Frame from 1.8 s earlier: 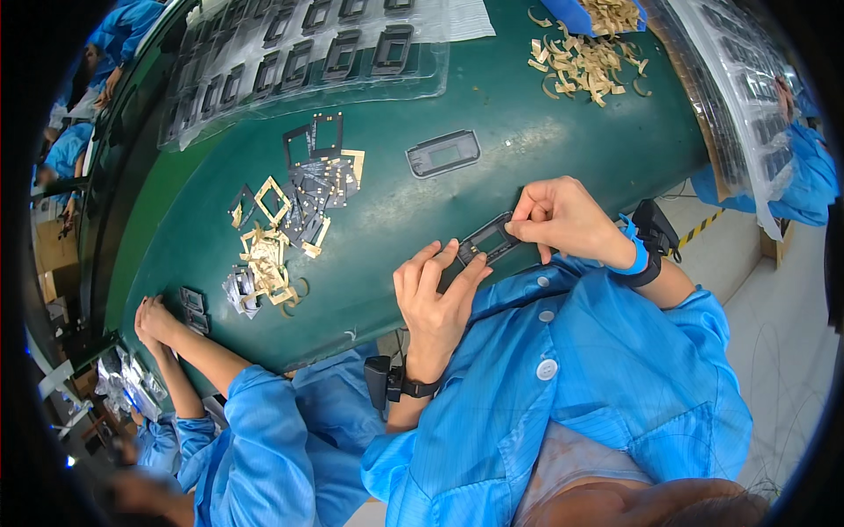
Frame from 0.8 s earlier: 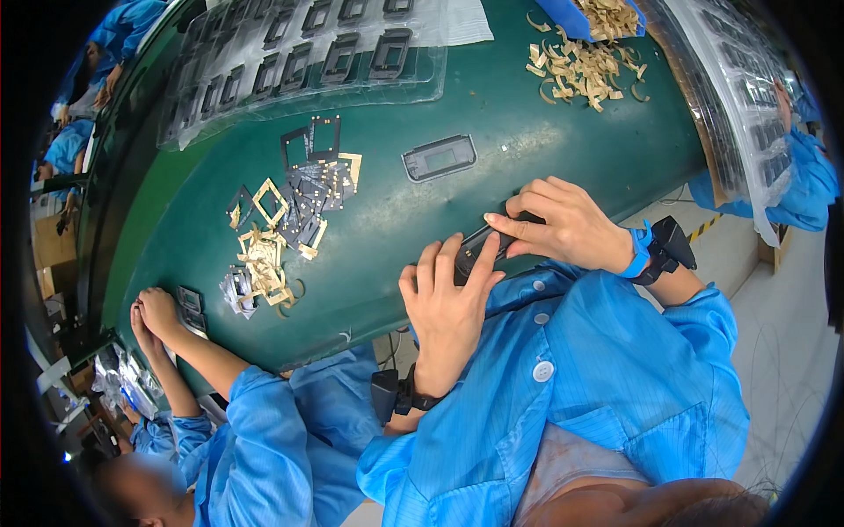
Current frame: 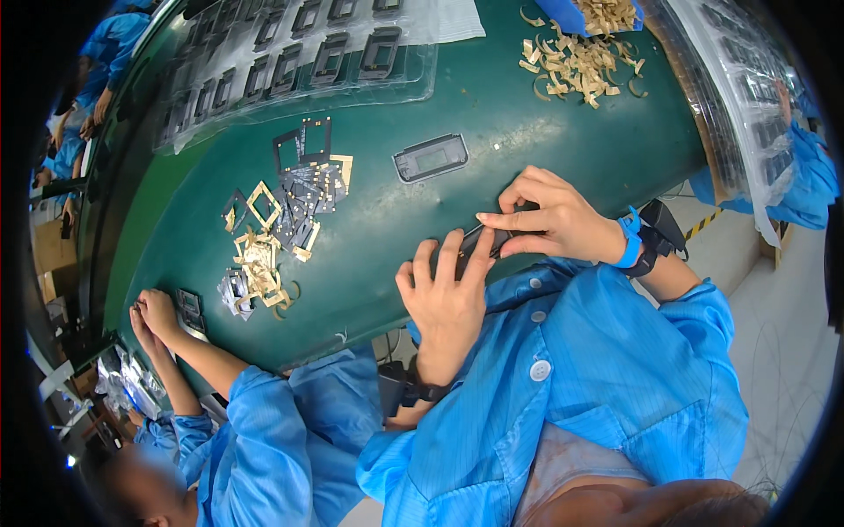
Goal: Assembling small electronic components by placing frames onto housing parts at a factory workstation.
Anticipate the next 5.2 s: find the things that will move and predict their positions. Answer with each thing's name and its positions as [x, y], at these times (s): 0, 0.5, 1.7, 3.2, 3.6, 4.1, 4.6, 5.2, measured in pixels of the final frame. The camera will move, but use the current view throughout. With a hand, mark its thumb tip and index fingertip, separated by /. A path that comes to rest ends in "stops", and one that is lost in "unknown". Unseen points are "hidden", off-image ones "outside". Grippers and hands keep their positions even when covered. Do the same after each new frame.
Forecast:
black plastic housing with window: [479, 245] [482, 241] [477, 243] [488, 226] [485, 237] [478, 239] stops
left hand: [482, 256]/[484, 226] [480, 276]/[497, 240] [475, 265]/[458, 248] [209, 298]/[193, 297] [440, 254]/[421, 231] [485, 261]/[477, 232] [475, 260]/[459, 240] [477, 263]/[458, 244]
right hand: [511, 258]/[481, 222] [512, 254]/[483, 222] [509, 253]/[496, 225] [519, 226]/[496, 201] [521, 233]/[501, 206] [507, 248]/[490, 222] [507, 251]/[488, 215] [507, 244]/[473, 231]

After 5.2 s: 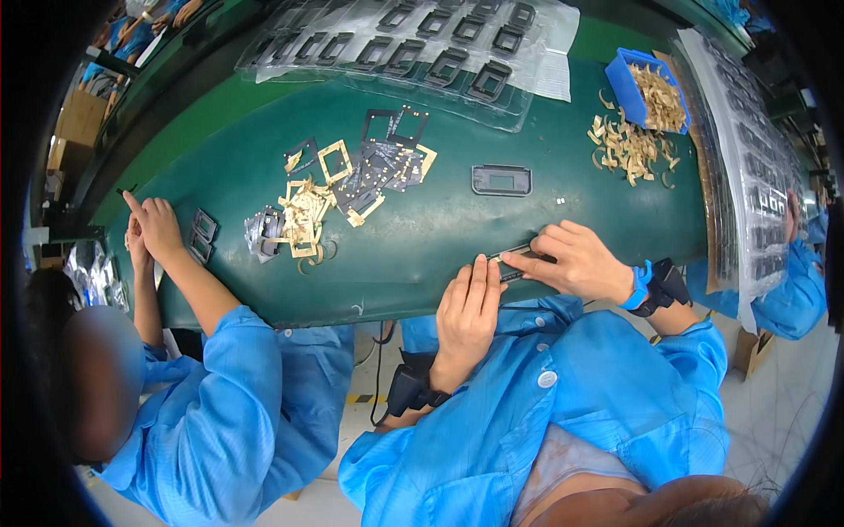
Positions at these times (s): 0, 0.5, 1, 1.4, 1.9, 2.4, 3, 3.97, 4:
black plastic housing with window: [510, 265] [511, 263] [513, 261] [513, 263] [510, 265] [510, 259] [517, 264] [526, 259] [526, 258]
thin adhesive strip with tan backing: [508, 253] [506, 255] [512, 252] [521, 248] [533, 244] [545, 239] hidden hidden hidden
left hand: [499, 285]/[492, 262] [500, 287]/[503, 259] [501, 280]/[503, 252] [501, 280]/[501, 252] [500, 281]/[501, 260] [498, 281]/[500, 260] [495, 275]/[488, 248] [215, 241]/[202, 235] [215, 239]/[203, 233]
right hand: [532, 275]/[511, 252] [547, 264]/[525, 247] [546, 269]/[535, 253] [514, 254]/[504, 244] [509, 256]/[494, 246] [567, 232]/[571, 227] [621, 172]/[624, 162] [535, 251]/[538, 235] [535, 251]/[538, 235]

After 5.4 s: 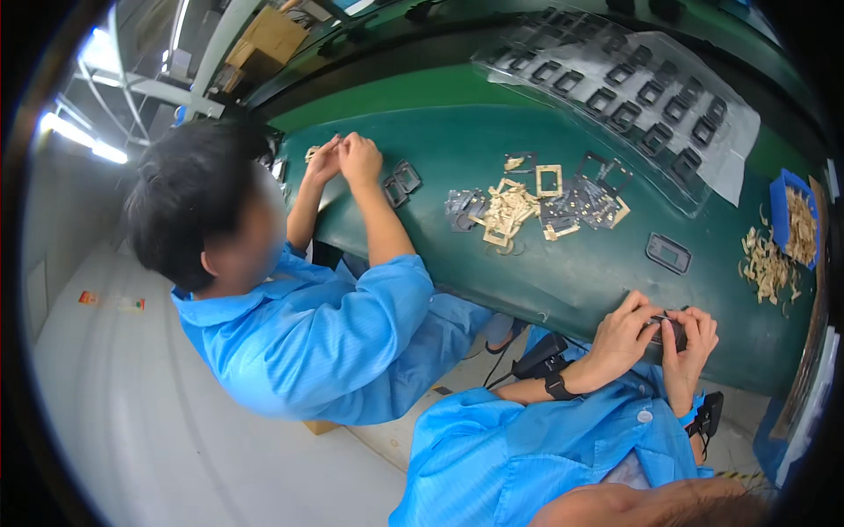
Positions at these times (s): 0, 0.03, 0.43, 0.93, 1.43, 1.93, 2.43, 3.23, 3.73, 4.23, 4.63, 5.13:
left hand: [654, 324]/[656, 310] [654, 324]/[656, 310] [640, 324]/[645, 309] [646, 319]/[644, 310] [647, 317]/[645, 310] [652, 314]/[648, 309] [650, 316]/[646, 310] [634, 323]/[637, 312] [635, 326]/[637, 313] [639, 321]/[638, 307] [647, 314]/[649, 310] [645, 323]/[643, 319]

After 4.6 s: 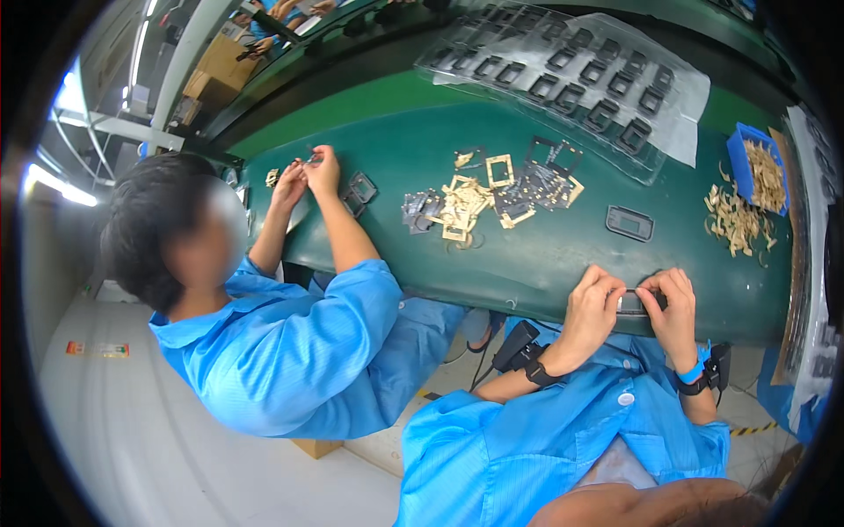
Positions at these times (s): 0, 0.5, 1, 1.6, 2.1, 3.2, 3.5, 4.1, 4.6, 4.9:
left hand: [621, 287]/[622, 283] [620, 297]/[617, 294] [635, 315]/[629, 288] [463, 243]/[446, 232] [633, 306]/[629, 276] [637, 307]/[644, 278] [639, 308]/[646, 282] [628, 313]/[641, 280] [619, 318]/[638, 282] [622, 320]/[640, 285]
right hand: [644, 292]/[648, 289] [647, 280]/[651, 265] [663, 305]/[664, 280] [656, 308]/[656, 282] [652, 297]/[655, 274] [648, 306]/[654, 278] [651, 309]/[658, 283] [641, 309]/[648, 280] stops

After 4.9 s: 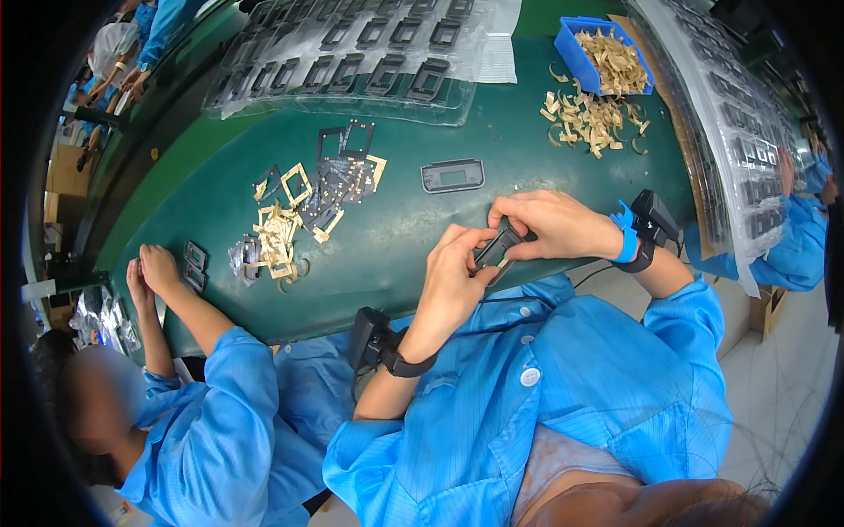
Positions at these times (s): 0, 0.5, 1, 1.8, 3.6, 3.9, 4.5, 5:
black plastic housing with window: [497, 250] [499, 254] [486, 264] [482, 268] [498, 254] [479, 266] [489, 263] [493, 250]
short adhesive strip with tan backing: [504, 261] [507, 260] hidden hidden hidden hidden hidden [548, 166]
left hand: [496, 276]/[499, 232] [494, 277]/[500, 234] [497, 284]/[481, 238] [492, 281]/[476, 235] [495, 281]/[475, 244] stops
right hand: [512, 261]/[499, 226] [520, 252]/[499, 229] [504, 274]/[503, 268] [506, 275]/[507, 266] [531, 257]/[524, 250] [504, 274]/[502, 268] [517, 263]/[508, 259] [549, 157]/[548, 153]

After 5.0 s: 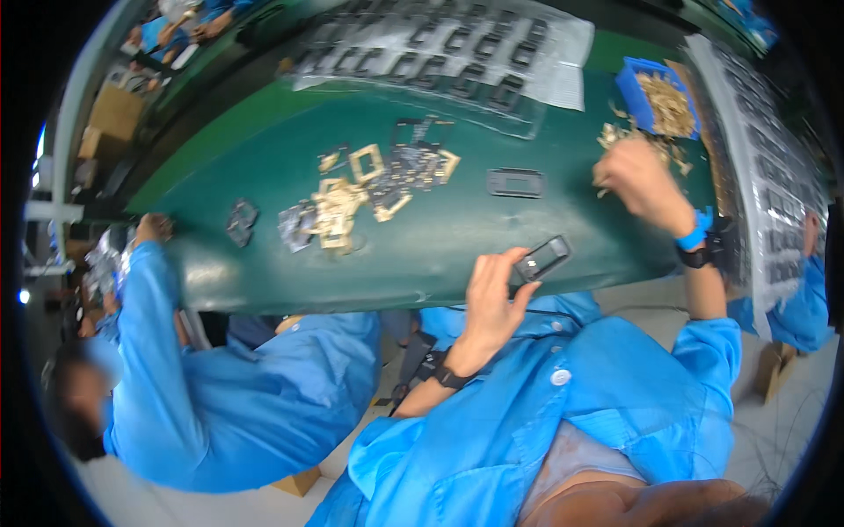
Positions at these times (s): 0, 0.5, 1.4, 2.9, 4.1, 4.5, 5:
black plastic housing shell: [244, 213] [244, 213] [251, 219] [247, 264] [340, 272] stops
black plastic housing shell: [237, 232] [237, 232] [242, 236] [244, 282] [327, 295] [336, 292] [336, 292]
left hand: [532, 283]/[522, 250] [295, 240]/[283, 227] [263, 229]/[259, 225] [262, 276]/[259, 268] [358, 293]/[351, 284] [429, 283]/[424, 269] [525, 271]/[525, 252]
right hand: [605, 183]/[605, 179] [597, 121]/[589, 104] [565, 188]/[560, 173] [568, 189]/[565, 176] [567, 191]/[562, 178] [562, 224]/[559, 213] [550, 269]/[547, 252]

